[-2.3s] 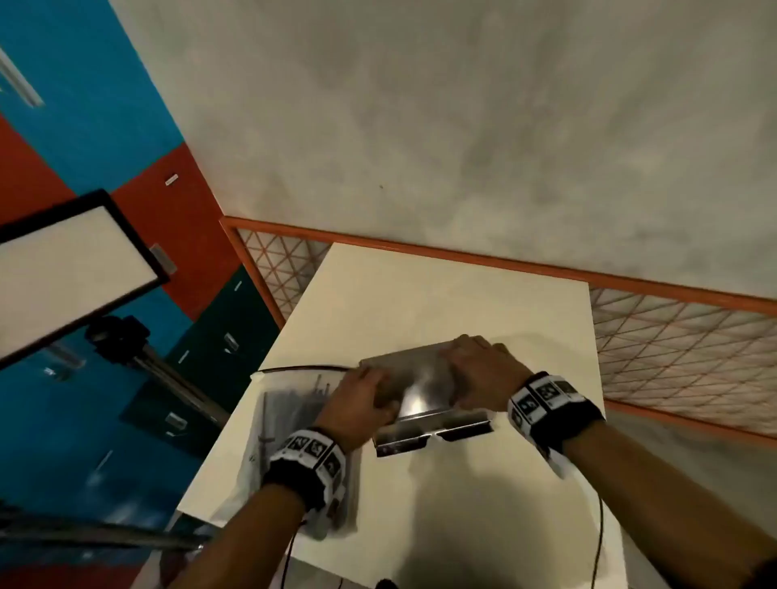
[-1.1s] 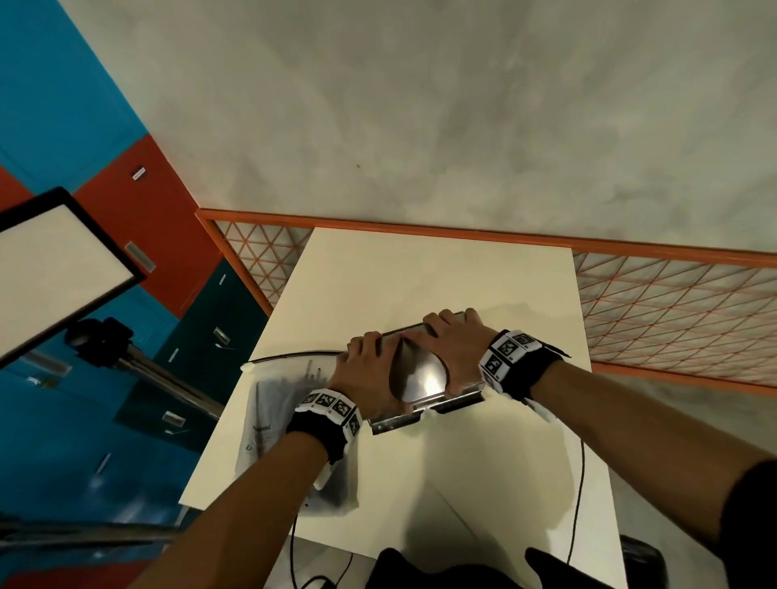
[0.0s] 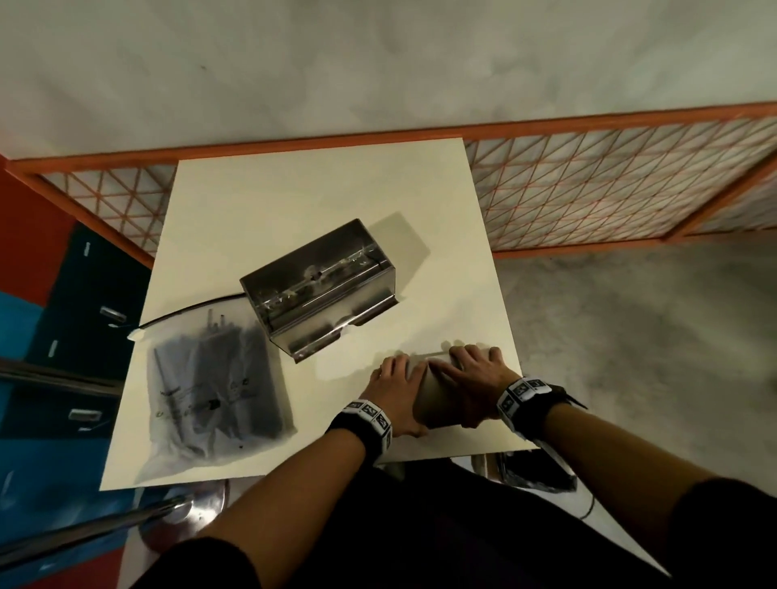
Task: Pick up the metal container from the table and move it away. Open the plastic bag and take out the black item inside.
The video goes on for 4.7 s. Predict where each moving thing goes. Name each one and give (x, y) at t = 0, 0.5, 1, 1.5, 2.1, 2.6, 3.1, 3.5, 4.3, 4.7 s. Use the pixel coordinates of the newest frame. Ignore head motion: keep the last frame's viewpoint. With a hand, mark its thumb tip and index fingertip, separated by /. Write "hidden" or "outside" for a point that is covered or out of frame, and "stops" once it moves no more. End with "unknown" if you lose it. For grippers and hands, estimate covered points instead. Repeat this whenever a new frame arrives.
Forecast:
translucent plastic zip bag: (212, 386) (212, 386) (212, 386) (212, 386) (232, 381) (218, 376) (201, 362) (229, 373) (237, 374) (263, 363)
bundle of black straws: (212, 386) (212, 386) (212, 386) (212, 386) (235, 387) (224, 380) (206, 370) (236, 384) (243, 378) (266, 362)
left hand: (428, 433)/(422, 365) (435, 438)/(425, 372) (433, 439)/(427, 370) (279, 385)/(284, 381) (208, 398)/(157, 412) (217, 424)/(193, 401) (182, 393)/(154, 370) (189, 394)/(168, 381) (133, 376)/(41, 368) (194, 305)/(189, 283)
right hand: (464, 430)/(429, 358) (471, 438)/(436, 369) (463, 437)/(437, 371) (343, 400)/(345, 384) (234, 398)/(252, 388) (193, 402)/(209, 361) (185, 396)/(194, 342) (198, 377)/(203, 336) (219, 282)/(215, 298) (210, 279)/(209, 298)

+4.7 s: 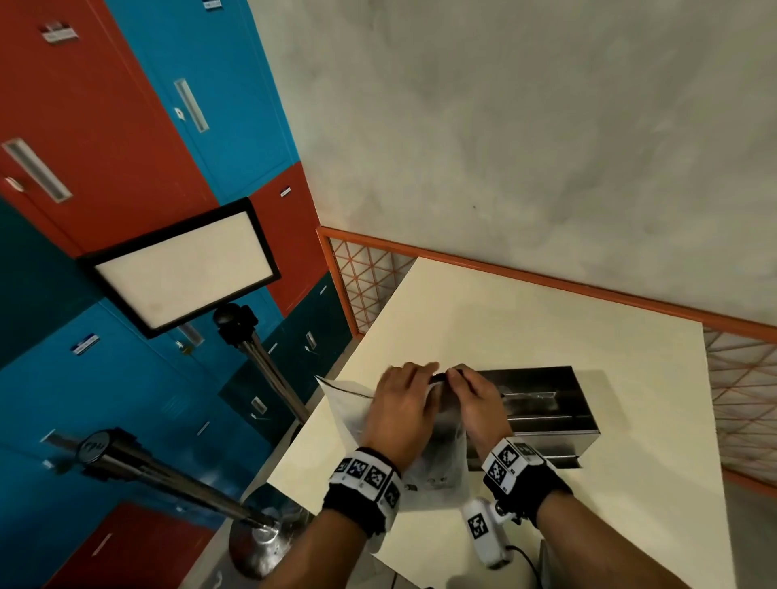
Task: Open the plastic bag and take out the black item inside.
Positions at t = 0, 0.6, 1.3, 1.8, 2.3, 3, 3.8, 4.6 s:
translucent plastic zip bag: (435, 455) (438, 453) (429, 443) (428, 455) (420, 443) (410, 449) (409, 444) (406, 453)
bundle of black straws: (437, 455) (438, 456) (430, 450) (428, 455) (415, 440) (406, 449) (407, 448) (404, 454)
left hand: (436, 389)/(437, 370) (434, 375)/(436, 379) (413, 375)/(416, 376) (407, 376)/(409, 378) (376, 375)/(380, 376) (371, 378)/(374, 374) (342, 373)/(347, 368) (345, 380)/(360, 371)
right hand: (450, 373)/(444, 388) (456, 366)/(449, 384) (452, 354)/(448, 350) (418, 369)/(422, 373) (432, 367)/(437, 371) (384, 372)/(389, 376) (391, 373)/(400, 376) (367, 380)/(357, 371)

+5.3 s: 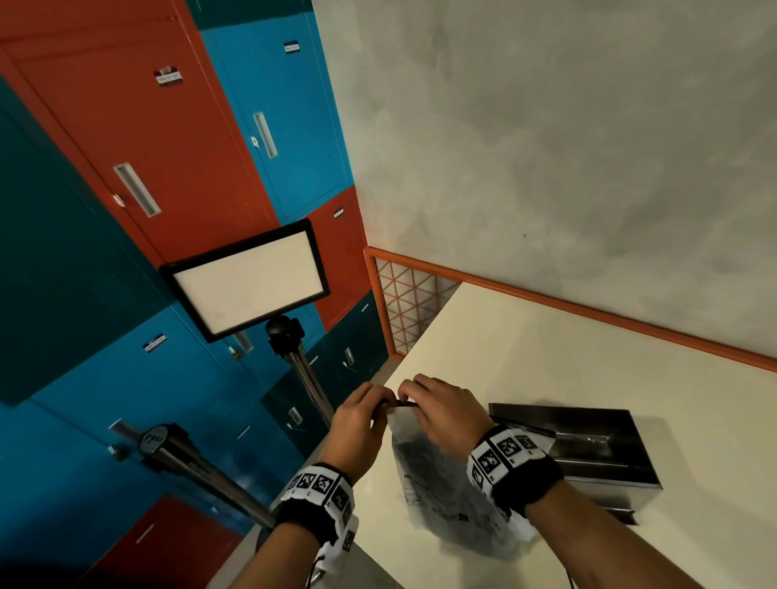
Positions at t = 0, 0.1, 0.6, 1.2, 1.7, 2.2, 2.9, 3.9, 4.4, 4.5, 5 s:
translucent plastic zip bag: (447, 488) (447, 488) (448, 486) (448, 469) (435, 459) (430, 466) (421, 481) (418, 489) (426, 505) (425, 509) (422, 512)
bundle of black straws: (444, 488) (444, 488) (446, 486) (440, 468) (426, 457) (424, 446) (417, 455) (414, 473) (419, 475) stops
left hand: (386, 407)/(398, 402) (386, 407)/(399, 401) (379, 408)/(393, 406) (364, 406)/(375, 403) (348, 402)/(362, 401) (381, 409)/(379, 415) (387, 466)/(389, 412) (413, 452)/(405, 427) (391, 433)/(406, 456) (392, 436)/(403, 464) (400, 438)/(408, 453)
right hand: (411, 406)/(400, 395) (413, 407)/(401, 394) (408, 412)/(413, 410) (443, 413)/(463, 421) (472, 399)/(499, 421) (467, 454)/(468, 454) (441, 462)/(422, 409) (423, 460)/(426, 424) (431, 442)/(427, 448) (430, 443)/(432, 459) (439, 443)/(438, 455)

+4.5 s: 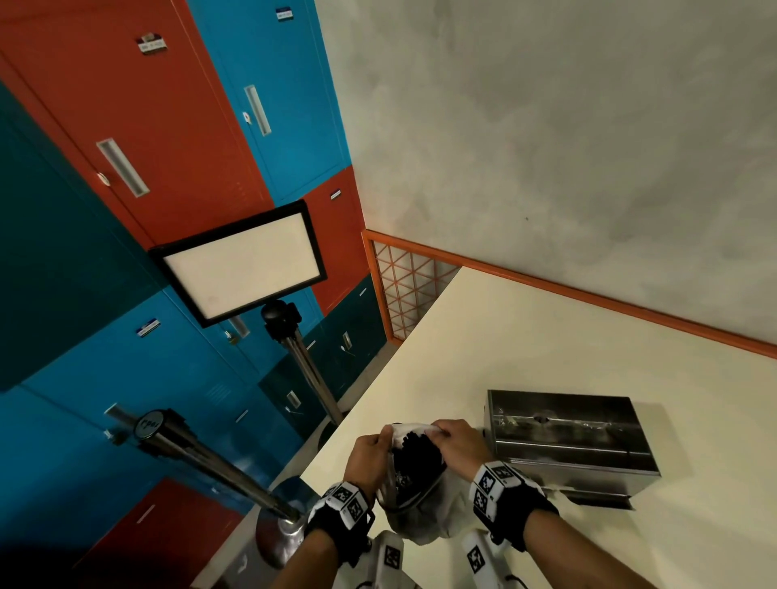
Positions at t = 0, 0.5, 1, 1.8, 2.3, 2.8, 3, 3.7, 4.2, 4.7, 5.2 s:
translucent plastic zip bag: (422, 495) (420, 498) (422, 468) (412, 455) (413, 468) (417, 469) (421, 471) (416, 501) (421, 513) (428, 488) (425, 496)
bundle of black straws: (416, 464) (418, 467) (415, 433) (411, 425) (412, 436) (411, 432) (416, 439) (412, 465) (418, 473) (416, 442) (417, 452)
left hand: (390, 423)/(401, 451) (398, 425)/(405, 439) (400, 437)/(393, 443) (399, 467)/(393, 446) (411, 466)/(401, 452) (396, 426)/(385, 431) (392, 430)/(393, 433) (387, 432)/(390, 430) (385, 437)/(378, 446) (396, 470)/(406, 463) (408, 504)/(402, 483)
right hand: (428, 430)/(430, 447) (437, 430)/(436, 442) (431, 423)/(433, 433) (428, 468)/(423, 421) (431, 478)/(437, 437) (425, 416)/(427, 423) (428, 421)/(434, 428) (434, 432)/(430, 442) (461, 452)/(453, 456) (439, 436)/(441, 449) (450, 475)/(451, 462)

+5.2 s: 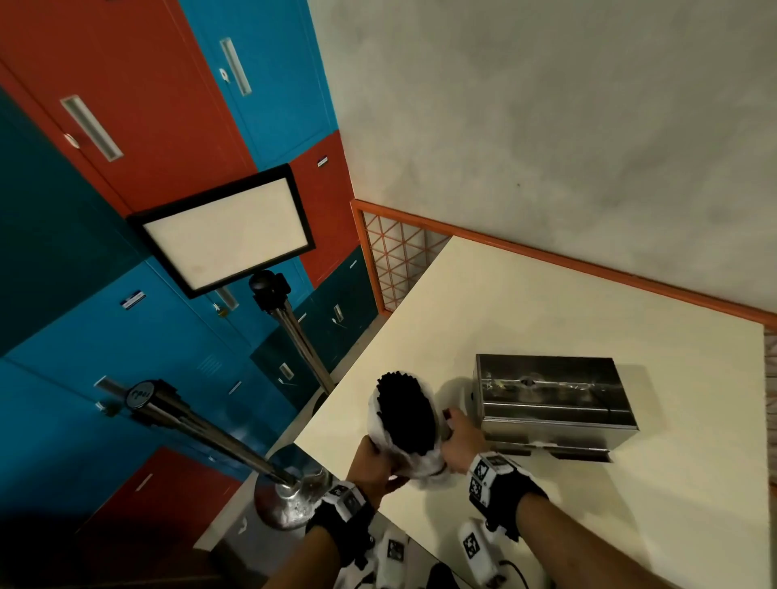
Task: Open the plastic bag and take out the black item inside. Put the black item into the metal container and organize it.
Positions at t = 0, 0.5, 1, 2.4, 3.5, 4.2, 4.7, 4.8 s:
translucent plastic zip bag: (415, 454) (415, 451) (423, 456) (423, 472) (433, 475) (562, 387) (594, 386) (593, 389)
bundle of black straws: (407, 414) (405, 404) (400, 430) (392, 436) (413, 430) (507, 342) (537, 351) (535, 355)
left hand: (398, 463)/(393, 443) (377, 403)/(380, 410) (351, 447)/(358, 429) (388, 472)/(379, 453) (429, 475)/(415, 420) (519, 384)/(511, 351) (554, 386)/(513, 337) (551, 384)/(515, 344)
right hand: (439, 434)/(440, 423) (432, 403)/(432, 404) (460, 430)/(446, 416) (430, 487)/(448, 416) (431, 466)/(426, 429) (536, 372)/(544, 307) (570, 374)/(575, 327) (572, 377)/(574, 330)

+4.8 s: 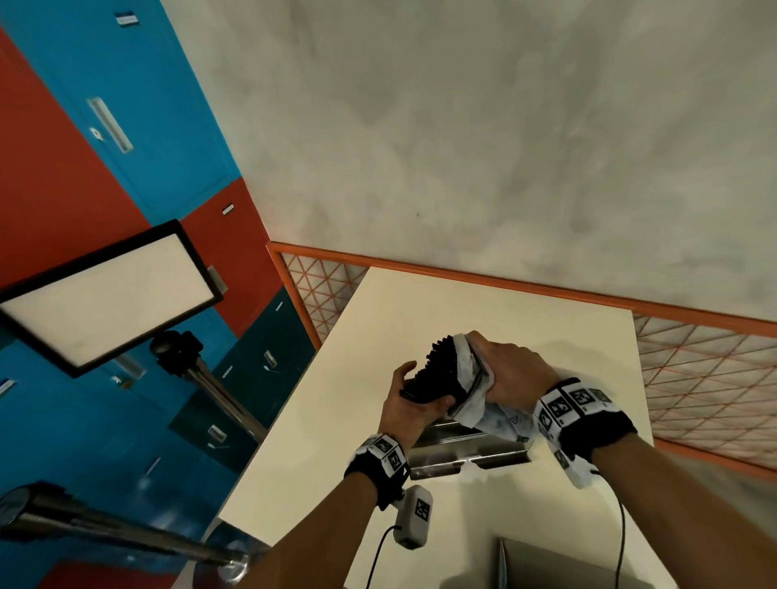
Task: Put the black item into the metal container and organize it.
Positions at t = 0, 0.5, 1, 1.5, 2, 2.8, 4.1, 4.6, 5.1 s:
translucent plastic zip bag: (488, 398) (492, 398) (486, 386) (487, 394) (480, 407) (482, 403) (468, 378) stops
bundle of black straws: (438, 375) (443, 382) (440, 382) (444, 402) (446, 409) (465, 407) (462, 387) stops
left hand: (456, 401)/(423, 366) (403, 368)/(421, 378) (419, 372)/(440, 382) (416, 370)/(427, 381) (421, 377)/(434, 384) (427, 378)/(434, 385) unknown
right hand: (469, 391)/(466, 346) (471, 388)/(471, 354) (466, 374)/(454, 345) (459, 391)/(449, 365) (478, 442)/(457, 387) (469, 402)/(469, 388) (477, 347)/(481, 325) (478, 333)/(478, 316) (475, 333)/(467, 317)

